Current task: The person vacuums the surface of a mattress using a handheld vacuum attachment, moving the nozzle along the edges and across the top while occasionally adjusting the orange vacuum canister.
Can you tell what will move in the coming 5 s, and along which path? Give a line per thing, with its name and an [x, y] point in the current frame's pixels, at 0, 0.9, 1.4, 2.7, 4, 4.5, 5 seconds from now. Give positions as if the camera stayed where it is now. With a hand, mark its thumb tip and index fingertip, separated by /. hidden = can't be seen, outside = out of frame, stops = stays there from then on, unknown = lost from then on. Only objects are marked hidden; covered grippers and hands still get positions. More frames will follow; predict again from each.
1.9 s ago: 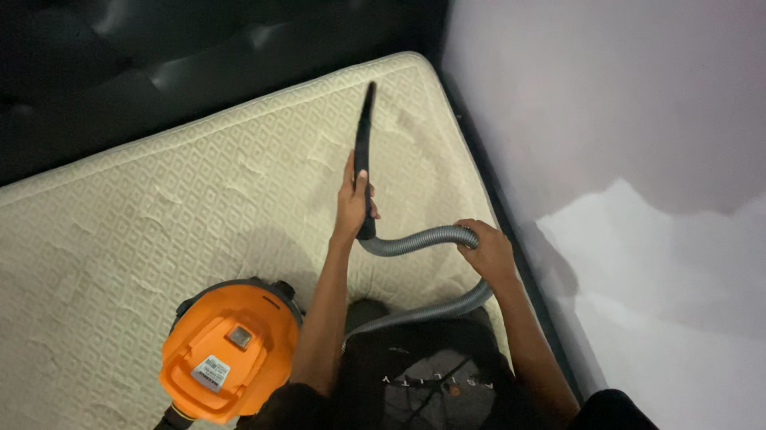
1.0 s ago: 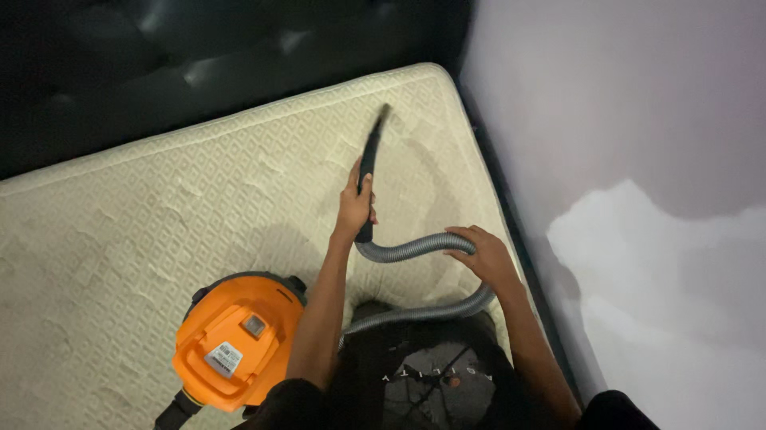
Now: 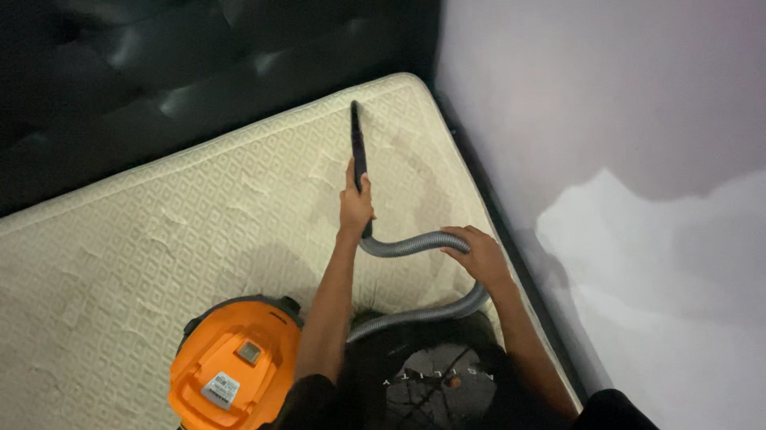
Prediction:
grey vacuum hose with black nozzle: [366, 234] [367, 235] [363, 229] [365, 244] [354, 251] [339, 250] [361, 244]
left hand: [367, 175]/[352, 157] [365, 175]/[351, 157] [360, 167]/[346, 151] [370, 181]/[364, 163] [351, 188]/[347, 170] [333, 187]/[325, 172] [370, 183]/[366, 165]
right hand: [441, 249]/[443, 229] [446, 257]/[449, 235] [444, 251]/[447, 230] [446, 263]/[446, 241] [431, 263]/[439, 243] [409, 247]/[422, 230] [427, 254]/[438, 236]

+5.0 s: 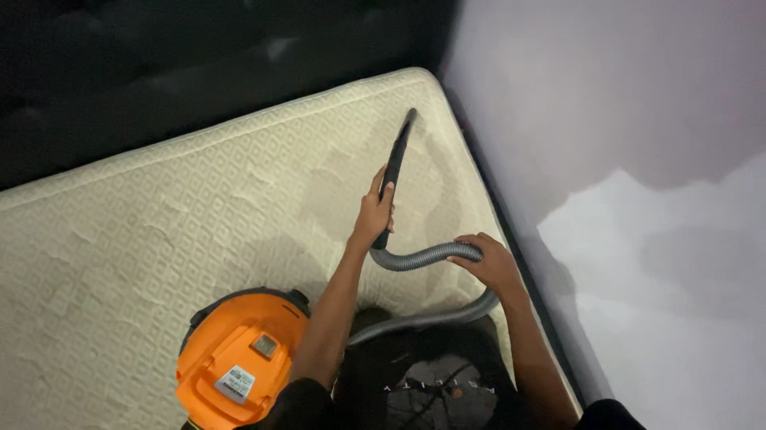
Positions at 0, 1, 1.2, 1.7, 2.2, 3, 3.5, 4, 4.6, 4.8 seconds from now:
grey vacuum hose with black nozzle: [379, 245] [384, 236] [388, 233] [384, 231] [392, 236] [400, 275] [378, 287] [342, 310] [303, 308] [296, 298]
left hand: [393, 184]/[388, 165] [396, 175]/[390, 155] [396, 170]/[388, 151] [377, 167]/[359, 150] [396, 173]/[385, 153] [410, 213]/[399, 192] [357, 228]/[339, 214] [314, 255]/[293, 241] [279, 250]/[264, 235] [273, 238]/[257, 223]
right hand: [447, 258]/[458, 242] [454, 259]/[465, 241] [461, 257]/[471, 241] [458, 256]/[468, 239] [462, 277]/[469, 261] [473, 299]/[474, 278] [458, 286]/[454, 268] [420, 302]/[415, 278] [381, 307]/[382, 286] [374, 304]/[377, 284]

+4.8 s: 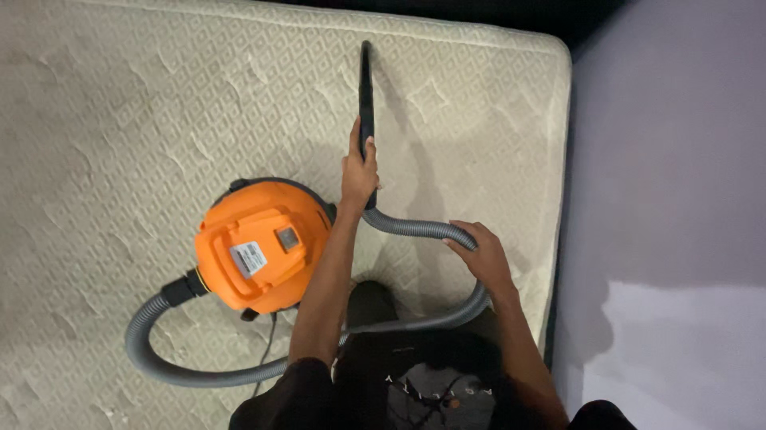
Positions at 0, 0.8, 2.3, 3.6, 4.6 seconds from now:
grey vacuum hose with black nozzle: [370, 205] [386, 188] [478, 202] [429, 190] [420, 189]
left hand: [371, 138]/[356, 118] [396, 121]/[387, 102] [508, 141]/[503, 120] [439, 124]/[427, 103] [432, 119]/[420, 100]
right hand: [444, 241]/[451, 223] [457, 235]/[467, 216] [531, 268]/[545, 253] [496, 244]/[505, 226] [487, 247]/[496, 229]

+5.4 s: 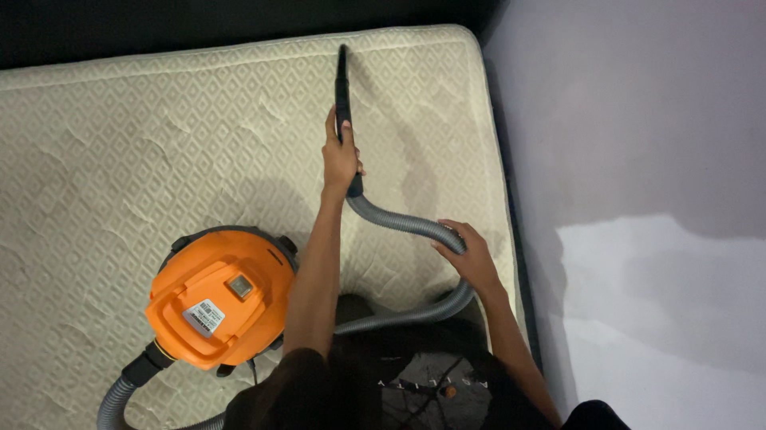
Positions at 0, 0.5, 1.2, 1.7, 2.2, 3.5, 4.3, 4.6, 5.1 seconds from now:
grey vacuum hose with black nozzle: [354, 192] [357, 197] [354, 209] [365, 197] [398, 195] [437, 200] [414, 189] [383, 174] [313, 179]
left hand: [347, 123]/[334, 106] [350, 127]/[336, 110] [350, 137]/[337, 121] [363, 131]/[348, 112] [410, 128]/[396, 108] [439, 132]/[421, 113] [397, 116]/[405, 128] [350, 99]/[364, 113] [273, 105]/[296, 120]
right hand: [432, 243]/[439, 221] [434, 245]/[439, 222] [432, 253]/[437, 230] [434, 255]/[441, 229] [458, 260]/[466, 236] [496, 249]/[499, 224] [482, 234]/[481, 212] [459, 216]/[459, 194] [395, 211]/[394, 186]

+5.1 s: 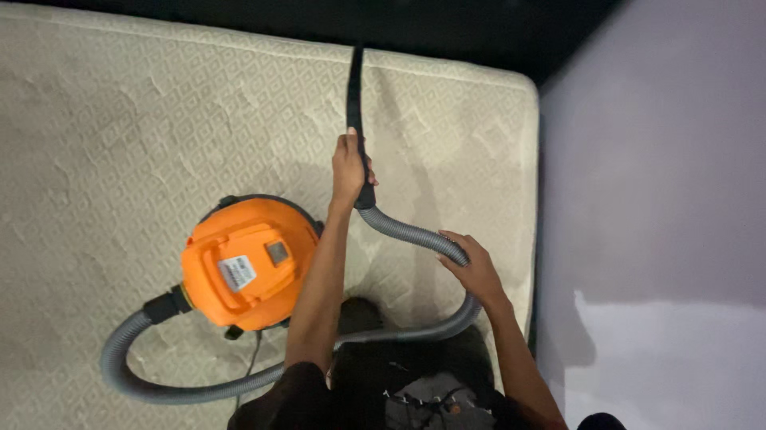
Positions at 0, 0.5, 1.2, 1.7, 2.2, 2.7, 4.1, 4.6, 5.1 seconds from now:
grey vacuum hose with black nozzle: [366, 204] [355, 203] [386, 216] [377, 219] [383, 227] [388, 229] [400, 235] [432, 225] [447, 230]
left hand: [350, 128]/[364, 145] [357, 132]/[365, 148] [420, 157]/[417, 173] [394, 154]/[395, 168] [405, 163]/[403, 176] [417, 172]/[413, 184] [441, 181]/[431, 188] [476, 170]/[464, 181] [483, 176]/[473, 185]
right hand: [436, 255]/[441, 231] [414, 252]/[423, 235] [427, 280]/[439, 263] [430, 269]/[438, 250] [435, 273]/[442, 256] [436, 278]/[442, 261] [439, 281]/[446, 263] [464, 281]/[473, 263] [478, 286]/[490, 267]

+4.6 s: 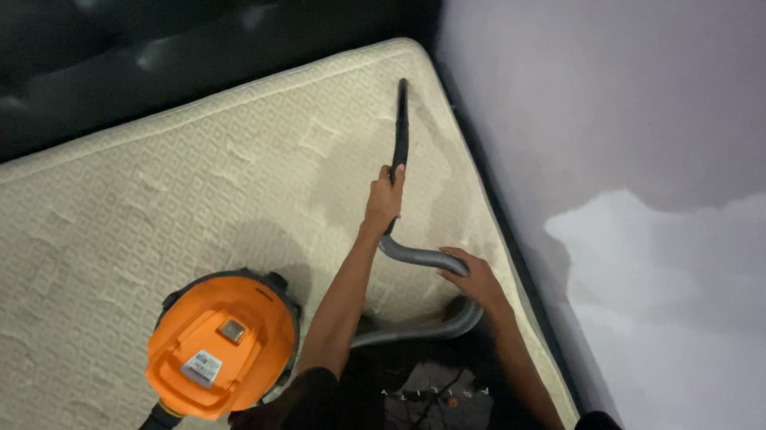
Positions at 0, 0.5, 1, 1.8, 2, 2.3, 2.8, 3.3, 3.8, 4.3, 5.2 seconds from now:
grey vacuum hose with black nozzle: [387, 233] [402, 233] [360, 238] [320, 250] [321, 241] [339, 232] [374, 222] [397, 209] [404, 211] [409, 218] [328, 256]
left hand: [403, 165]/[399, 177] [414, 166]/[410, 177] [349, 173]/[354, 185] [305, 182]/[313, 197] [301, 174]/[311, 190] [330, 162]/[338, 177] [371, 164]/[368, 160] [394, 158]/[376, 137] [397, 161]/[376, 141] [407, 166]/[385, 143] [302, 211]/[276, 197]
right hand: [439, 272]/[442, 251] [453, 273]/[457, 250] [424, 275]/[424, 252] [387, 274]/[386, 251] [385, 266]/[391, 255] [395, 263]/[396, 253] [407, 269]/[421, 259] [432, 264]/[437, 243] [451, 275]/[455, 255] [452, 277]/[455, 259] [400, 277]/[394, 268]

